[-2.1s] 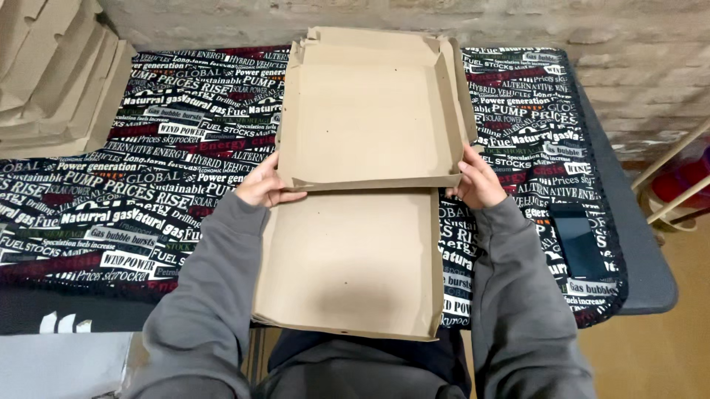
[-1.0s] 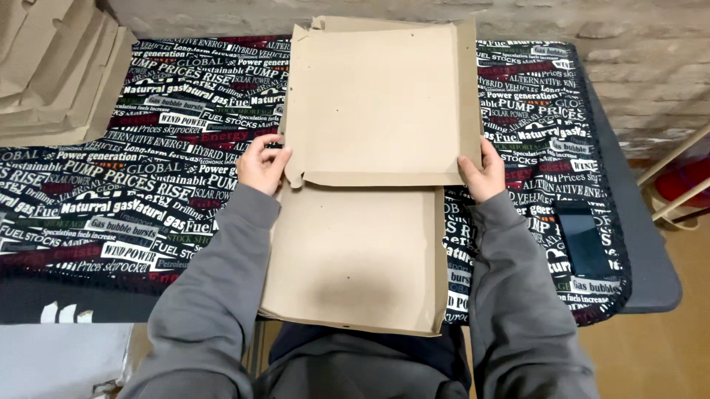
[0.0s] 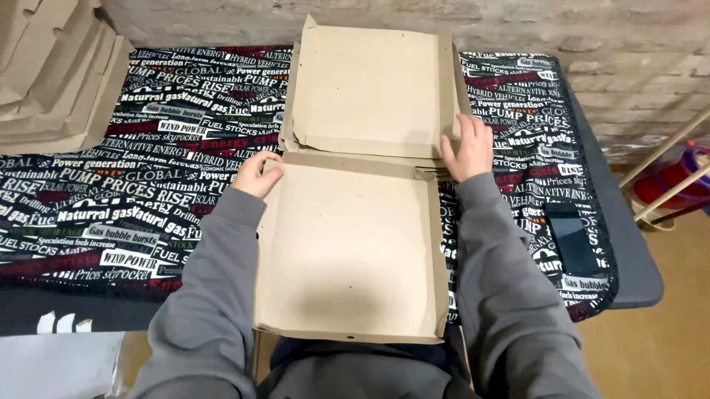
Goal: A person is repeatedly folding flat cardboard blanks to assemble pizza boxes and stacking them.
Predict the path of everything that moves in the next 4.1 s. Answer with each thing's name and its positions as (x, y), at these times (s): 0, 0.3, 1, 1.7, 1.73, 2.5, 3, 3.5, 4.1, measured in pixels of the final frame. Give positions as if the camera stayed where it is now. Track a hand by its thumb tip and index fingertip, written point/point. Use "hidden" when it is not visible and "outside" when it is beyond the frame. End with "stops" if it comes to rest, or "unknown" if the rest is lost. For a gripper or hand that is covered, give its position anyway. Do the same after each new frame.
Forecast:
brown cardboard pizza box half: (351, 246) (346, 244) (347, 241) (341, 261) (342, 261) (350, 218) (331, 173) (338, 138) (372, 93)
left hand: (282, 169)/(282, 162) (278, 164)/(279, 156) (276, 159)/(275, 150) (290, 177)/(286, 170) (290, 177)/(286, 170) (260, 151)/(258, 147) (220, 138)/(217, 135) (202, 137)/(225, 133) (294, 167)/(289, 149)
right hand: (445, 138)/(457, 116) (421, 176)/(422, 167) (432, 169)/(425, 159) (422, 186)/(419, 185) (423, 184)/(420, 184) (420, 191)/(416, 178) (425, 191)/(419, 175) (431, 176)/(433, 159) (436, 163)/(440, 154)

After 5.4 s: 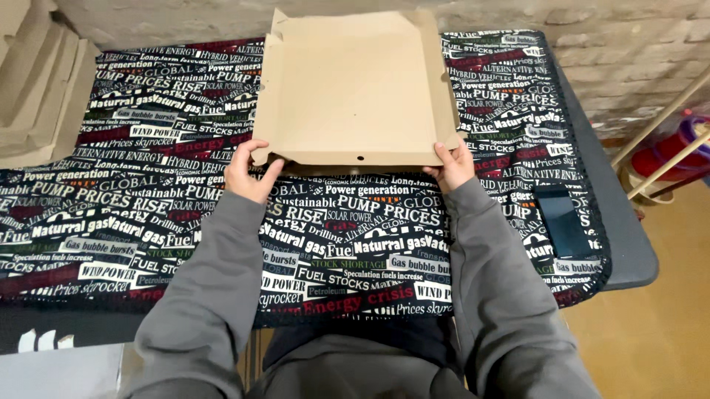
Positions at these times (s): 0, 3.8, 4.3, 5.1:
right hand: (438, 142)/(443, 131) (402, 169)/(403, 151) (403, 170)/(404, 152) (442, 133)/(417, 138)

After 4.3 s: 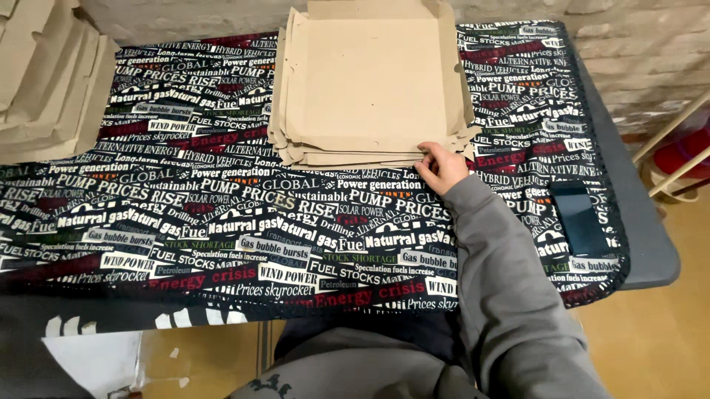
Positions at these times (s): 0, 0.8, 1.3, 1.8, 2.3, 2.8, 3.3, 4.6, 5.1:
brown cardboard pizza box half: hidden (361, 241) (345, 234) (293, 57) (350, 103) (345, 102) (349, 110) (340, 259) (349, 263)
right hand: (417, 165)/(419, 146) (458, 127)/(432, 132) (440, 138)/(418, 145) (453, 135)/(446, 113) (443, 139)/(439, 126) (425, 160)/(429, 124) (436, 144)/(435, 132) (436, 171)/(441, 177) (426, 181)/(425, 181)

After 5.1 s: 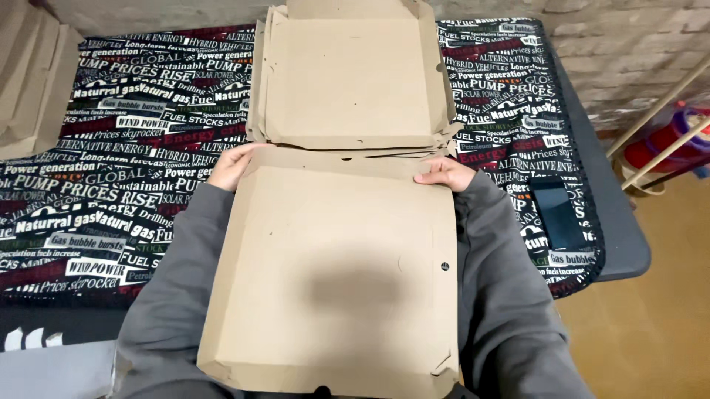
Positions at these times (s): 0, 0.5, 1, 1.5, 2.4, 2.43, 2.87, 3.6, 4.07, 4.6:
brown cardboard pizza box half: (336, 266) (341, 265) (330, 217) (392, 80) (268, 98) (271, 100) (329, 105) stops
brown cardboard pizza box half: (337, 268) (337, 268) (337, 268) (345, 270) (351, 280) (352, 279) (365, 221) (326, 98) (326, 82) (341, 84)
left hand: (255, 146)/(269, 142) (255, 164)/(265, 151) (249, 153)/(252, 146) (276, 190)/(282, 173) (299, 175)/(303, 177) (298, 174)/(304, 177) (255, 141)/(274, 144) (267, 153)/(256, 127) (256, 160)/(257, 131) (260, 151)/(261, 133)
right hand: (413, 181)/(411, 181) (420, 180)/(420, 180) (432, 150)/(431, 151) (458, 126)/(456, 121) (431, 138)/(443, 113) (431, 138)/(444, 112) (462, 122)/(461, 113) (416, 150)/(415, 132) (418, 149)/(414, 131) (424, 146)/(424, 126)

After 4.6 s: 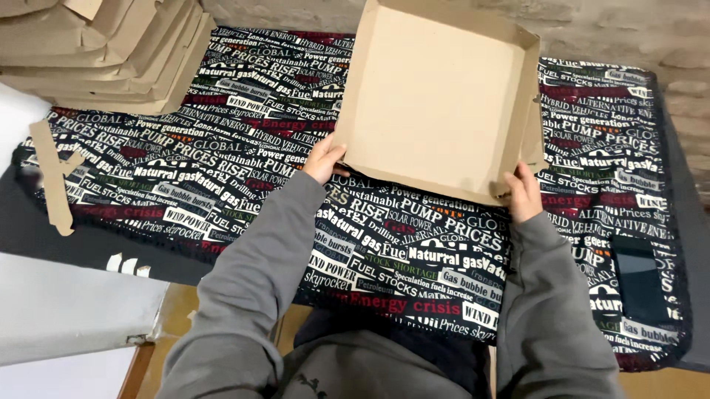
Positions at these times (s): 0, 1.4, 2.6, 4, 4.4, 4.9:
brown cardboard pizza box half: (437, 100) (396, 227) (402, 160) (455, 93) stops
left hand: (344, 146)/(348, 131) (344, 186)/(349, 176) (327, 140)/(311, 118) (396, 138)/(397, 101) unknown
right hand: (503, 174)/(507, 155) (518, 177)/(510, 178) (477, 214)/(475, 198) (529, 165)/(546, 148) (495, 182)/(495, 174) (496, 182)/(495, 175)

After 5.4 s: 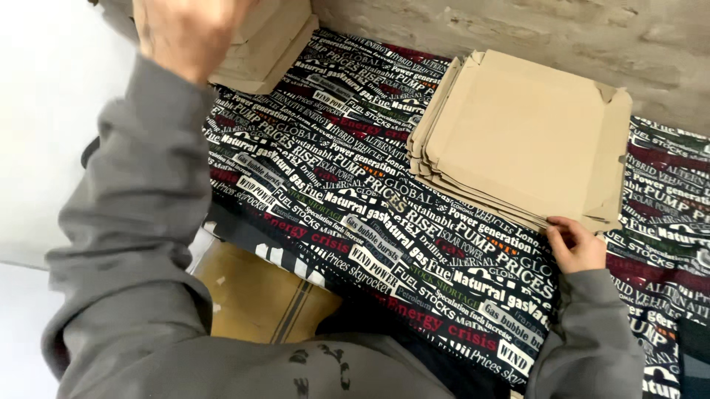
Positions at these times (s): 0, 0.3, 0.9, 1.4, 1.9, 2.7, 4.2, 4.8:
brown cardboard pizza box half: hidden (500, 164) (452, 265) (533, 246) (546, 112) (487, 178) (464, 191) (467, 195)
left hand: outside/(241, 12) (351, 244)/(367, 226) (370, 306)/(385, 286) (377, 201)/(389, 179) (419, 127)/(423, 113) (395, 138)/(405, 130) (371, 135)/(366, 126) (379, 136)/(375, 125)
right hand: (550, 230)/(550, 221) (568, 226)/(559, 219) (583, 222)/(554, 216) (689, 262)/(638, 217) (584, 234)/(584, 230) (562, 230)/(567, 226) (564, 233)/(571, 217) (557, 230)/(569, 213)

